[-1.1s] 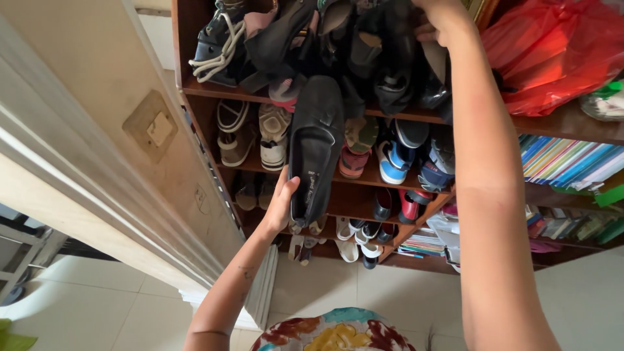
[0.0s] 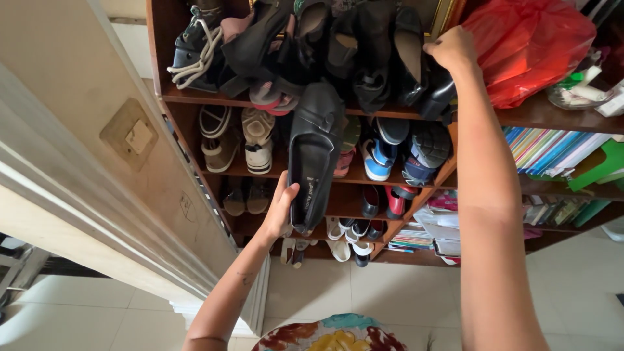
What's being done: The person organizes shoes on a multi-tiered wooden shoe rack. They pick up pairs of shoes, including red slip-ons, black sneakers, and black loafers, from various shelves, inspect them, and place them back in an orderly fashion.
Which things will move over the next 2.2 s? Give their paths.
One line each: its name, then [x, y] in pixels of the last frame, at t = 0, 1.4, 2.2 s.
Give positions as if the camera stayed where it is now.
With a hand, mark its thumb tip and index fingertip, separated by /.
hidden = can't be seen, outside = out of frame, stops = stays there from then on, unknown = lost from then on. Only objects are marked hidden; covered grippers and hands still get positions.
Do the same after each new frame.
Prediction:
black loafer: [315, 154] [317, 154] [329, 155]
black block-heel pump: [409, 54] [409, 54] [410, 38]
glossy black shoe with tan insole: [441, 90] [462, 43] hidden
left hand: [298, 183]/[303, 177] [301, 184]/[307, 176] [313, 182]/[317, 176]
right hand: [421, 47]/[435, 54] [485, 33]/[502, 21] [424, 63]/[439, 48]

